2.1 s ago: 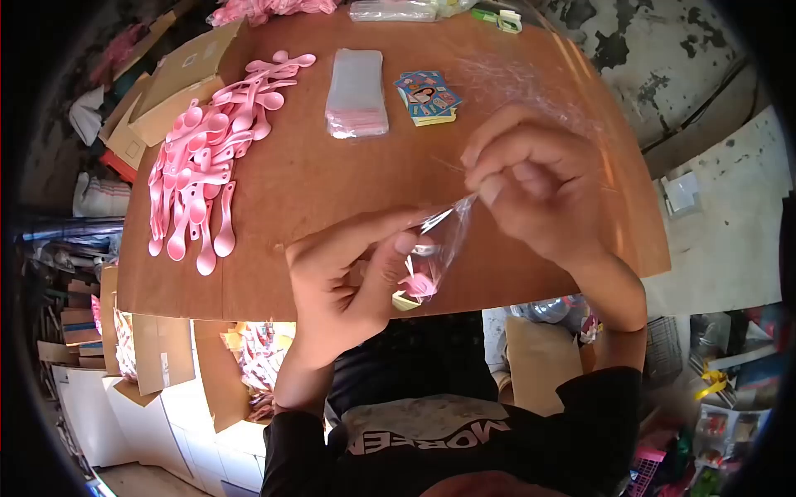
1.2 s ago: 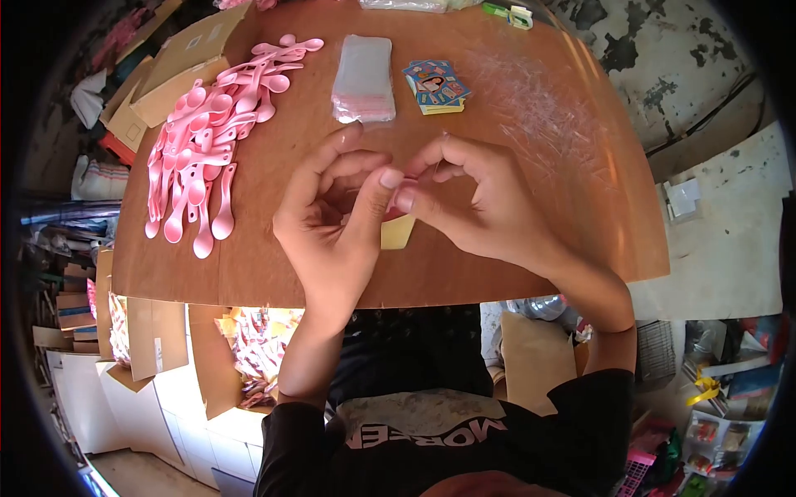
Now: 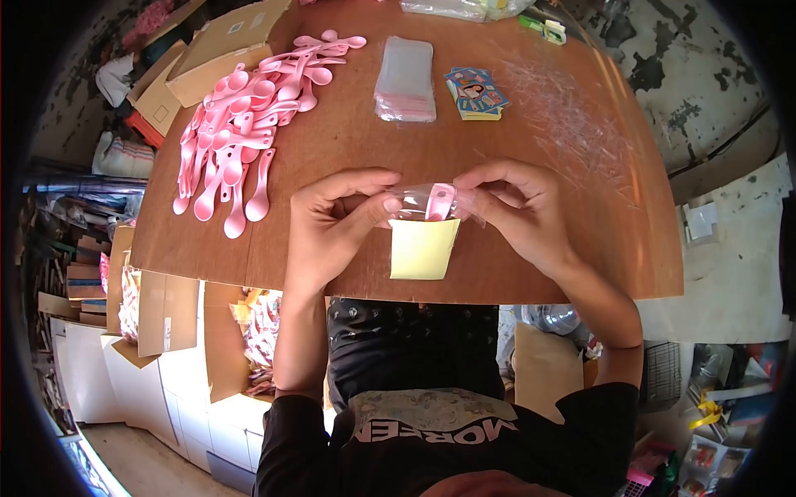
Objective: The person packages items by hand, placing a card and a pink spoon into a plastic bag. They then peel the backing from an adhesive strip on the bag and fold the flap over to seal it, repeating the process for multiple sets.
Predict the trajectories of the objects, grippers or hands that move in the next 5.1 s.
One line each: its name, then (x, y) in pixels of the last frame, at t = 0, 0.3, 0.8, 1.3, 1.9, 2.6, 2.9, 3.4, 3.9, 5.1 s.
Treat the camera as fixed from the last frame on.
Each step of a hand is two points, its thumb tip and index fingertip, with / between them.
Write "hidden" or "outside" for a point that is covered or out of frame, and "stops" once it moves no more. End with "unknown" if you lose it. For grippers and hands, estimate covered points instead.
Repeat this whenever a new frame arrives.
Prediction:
clear bag packed with pink spoon and card: (425, 232) (426, 233) (424, 230) (381, 330) hidden hidden hidden hidden hidden hidden
left hand: (391, 197)/(392, 178) (389, 207)/(400, 192) (393, 203)/(401, 188) (368, 332)/(370, 292) (329, 327)/(320, 305) (311, 356)/(313, 358) (308, 346)/(308, 347) (327, 334)/(326, 333) (332, 371)/(346, 347) (385, 195)/(387, 171)
right hand: (469, 196)/(456, 183) (472, 202)/(457, 201) (465, 214)/(455, 205) (457, 269)/(449, 246) (489, 152)/(494, 148) (606, 100)/(601, 97) (591, 102)/(597, 97) (577, 96)/(578, 88) (418, 96)/(419, 92) (450, 39)/(452, 40)

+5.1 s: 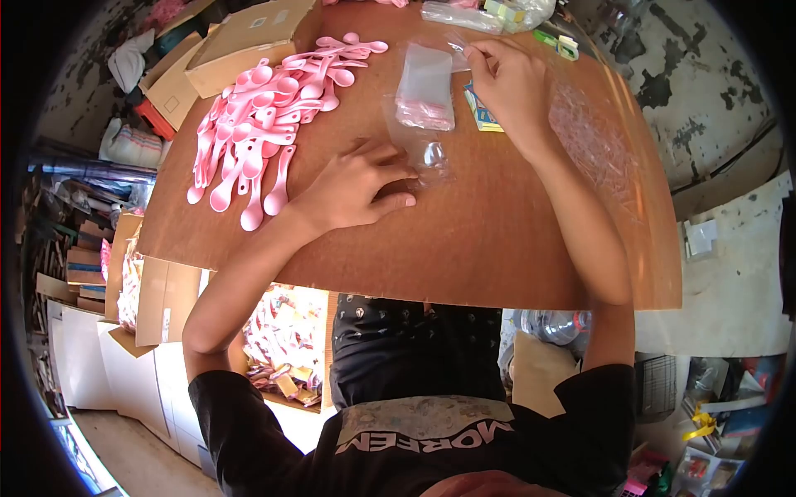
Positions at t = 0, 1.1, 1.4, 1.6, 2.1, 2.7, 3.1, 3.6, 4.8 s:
clear plastic bag: (419, 152) (415, 110) (412, 117) (414, 118) (444, 156) (423, 200) (453, 245) (405, 245) (386, 197)
blue illustrated card with yellow back: (483, 109) (483, 109) (504, 102) (507, 102) (505, 93) (416, 198) (401, 210) (383, 224) (355, 187)
clear plastic bag: (455, 52) (426, 83) stops
left hand: (405, 197)/(409, 174) (417, 130)/(418, 117) (411, 125)/(411, 118) (413, 123)/(414, 125) (433, 156)/(436, 156) (430, 217)/(431, 204) (438, 257)/(456, 206) (371, 206)/(422, 198) (375, 176)/(372, 148)
right hand: (476, 52)/(477, 54) (483, 88)/(475, 80) (516, 130)/(507, 109) (518, 127)/(515, 116) (552, 97)/(550, 89) (454, 200)/(450, 191) (453, 264)/(440, 236) (452, 269)/(438, 254) (466, 211)/(457, 205)

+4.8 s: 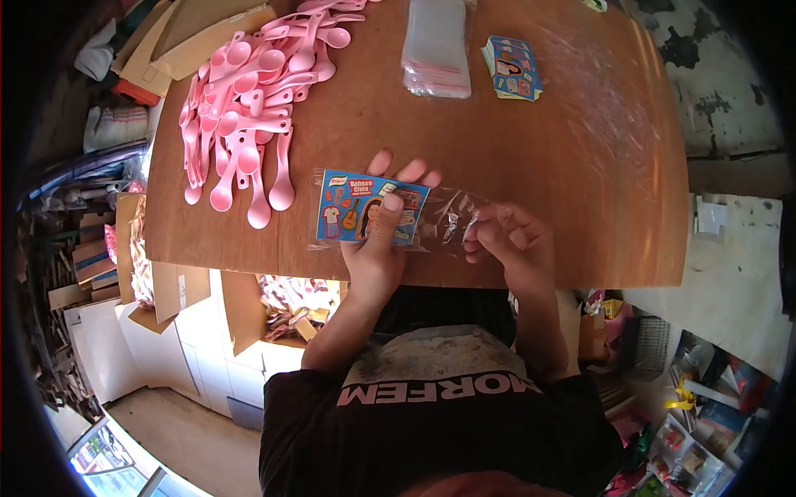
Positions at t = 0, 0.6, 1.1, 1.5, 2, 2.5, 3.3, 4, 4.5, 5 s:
clear plastic bag: (404, 214) (411, 206) (439, 211) (450, 219) (420, 214) (316, 225) (334, 219) (349, 189) (384, 194) (442, 202)
blue illustrated card with yellow back: (371, 209) (376, 197) (405, 201) (426, 207) (399, 208) (282, 224) (293, 212) (307, 186) (343, 184) (411, 189)
pink plastic spoon: hidden hidden hidden hidden hidden hidden (336, 12) (475, 197) (425, 203) (458, 200)
left hand: (392, 198)/(383, 154) (393, 183)/(388, 148) (429, 191)/(424, 152) (427, 196)/(426, 153) (414, 213)/(415, 166) (273, 216)/(274, 180) (293, 205)/(292, 172) (302, 176)/(301, 147) (345, 178)/(343, 143) (411, 174)/(421, 152)
right hand: (487, 226)/(477, 214) (502, 224)/(470, 222) (489, 216)/(492, 195) (460, 223)/(458, 210) (437, 218)/(435, 214) (393, 166)/(383, 149) outside (522, 224)/(526, 221) (482, 225)/(478, 223) (509, 223)/(512, 219)

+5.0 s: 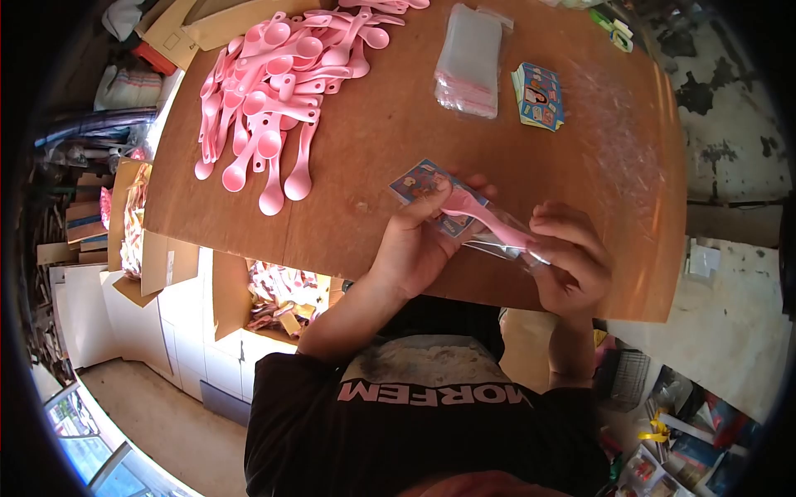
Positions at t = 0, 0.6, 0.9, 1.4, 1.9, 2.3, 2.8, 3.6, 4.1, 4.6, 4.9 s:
clear plastic bag: (466, 216) (549, 197) (510, 247) (510, 245) (515, 222) (498, 218) (500, 224) (479, 223) (458, 250) (459, 252) (454, 246)
blue illustrated card with yellow back: (437, 199) (540, 211) (496, 275) (501, 269) (506, 263) hidden hidden (471, 252) (453, 268) (455, 265) (452, 260)
pink plastic spoon: (483, 216) (556, 199) (504, 254) (480, 243) (499, 243) (480, 225) (502, 223) (479, 223) (465, 229) (464, 231) (461, 225)
left hand: (441, 185)/(449, 164) (505, 223)/(502, 149) (512, 203)/(526, 194) (503, 232)/(521, 213) (475, 204)/(489, 178) (478, 194)/(487, 176) (513, 248)/(495, 151) (451, 209)/(456, 194) (433, 219)/(441, 203) (426, 226)/(438, 221) (433, 227)/(439, 195)
right hand: (527, 245)/(532, 242) (588, 182)/(583, 176) (544, 213)/(542, 200) (556, 216)/(558, 208) (706, 191)/(696, 186) (631, 134)/(633, 123) (526, 225)/(526, 211) (509, 222)/(502, 205) (504, 225)/(498, 214) (504, 240)/(490, 232) (481, 246)/(487, 226)

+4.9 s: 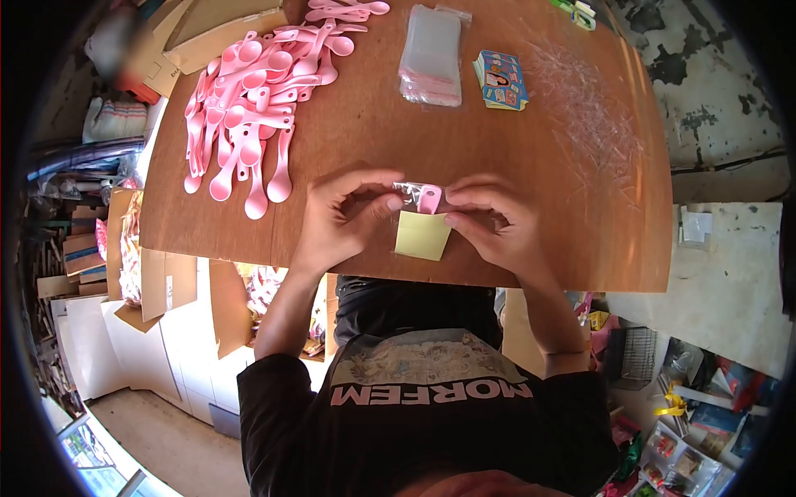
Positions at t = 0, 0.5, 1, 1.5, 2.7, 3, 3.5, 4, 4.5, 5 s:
clear plastic bag: (432, 53) (432, 53) (433, 49) (431, 53) (409, 195) (441, 207) (432, 219) (435, 222) (397, 146) (256, 224)
blue illustrated card with yellow back: (502, 78) (502, 78) hidden hidden (526, 82) (488, 149) (445, 206) (428, 234) (353, 128) (214, 223)
left hand: (402, 206)/(403, 175) (302, 303)/(302, 275) outside outside (402, 181)/(382, 139) (434, 197)/(417, 143) (444, 202)/(437, 158) (449, 202)/(453, 179) (351, 220)/(365, 167) (191, 212)/(201, 184)
right hand: (450, 219)/(452, 198) (471, 211)/(461, 195) (444, 45)/(444, 43) (448, 58)/(448, 60) (564, 100)/(570, 96) (541, 151)/(542, 142) (485, 188)/(480, 175) (463, 228)/(453, 199) (416, 168)/(385, 145) (340, 104)/(322, 107)

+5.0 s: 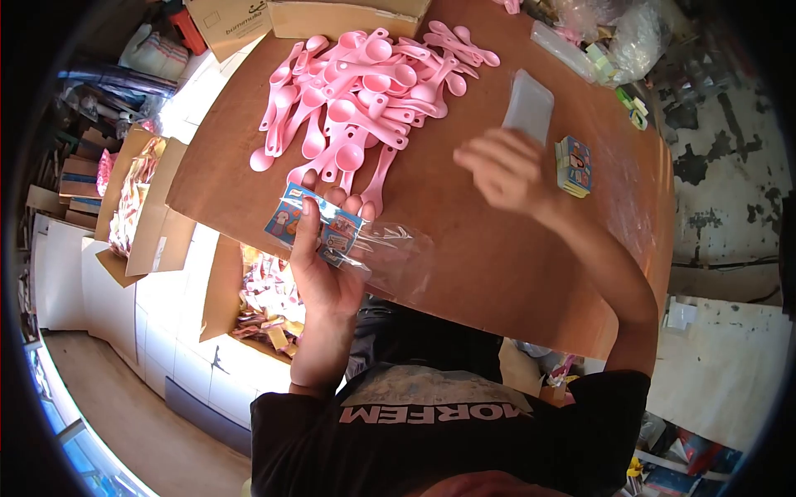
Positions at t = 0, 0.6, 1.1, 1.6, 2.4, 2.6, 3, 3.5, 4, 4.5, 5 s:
clear plastic bag: (358, 241) (407, 240) (453, 242) (496, 260) (509, 266) (554, 265) (611, 228) (590, 258) (590, 299) (591, 302) (604, 292)
blue illustrated card with yellow back: (315, 225) (375, 214) (421, 211) (476, 234) (488, 237) (538, 236) (599, 237) (591, 273) (580, 313) (586, 314) (592, 315)
pink plastic spoon: (475, 51) (481, 40) (555, 288) (548, 314) (523, 279) (564, 273) (602, 224) (580, 256) (576, 300) (578, 306) (589, 299)
left hand: (299, 205)/(310, 174) (375, 193)/(378, 168) (400, 178)/(424, 171) (470, 207)/(491, 197) (491, 211)/(510, 209) (471, 205)/(506, 208) (497, 242)/(481, 188) (573, 268)/(568, 213) (593, 273)/(595, 264) (582, 289)/(598, 275) (593, 280)/(596, 263)
right hand: (481, 159)/(467, 155) (483, 41)/(483, 29) (581, 299)/(585, 293) (575, 340)/(580, 336) (546, 304)/(553, 302) (583, 292)/(590, 290) (635, 220)/(645, 209) (604, 256)/(617, 232) (614, 275)/(625, 266) (611, 291)/(621, 290) (735, 274)/(731, 266)

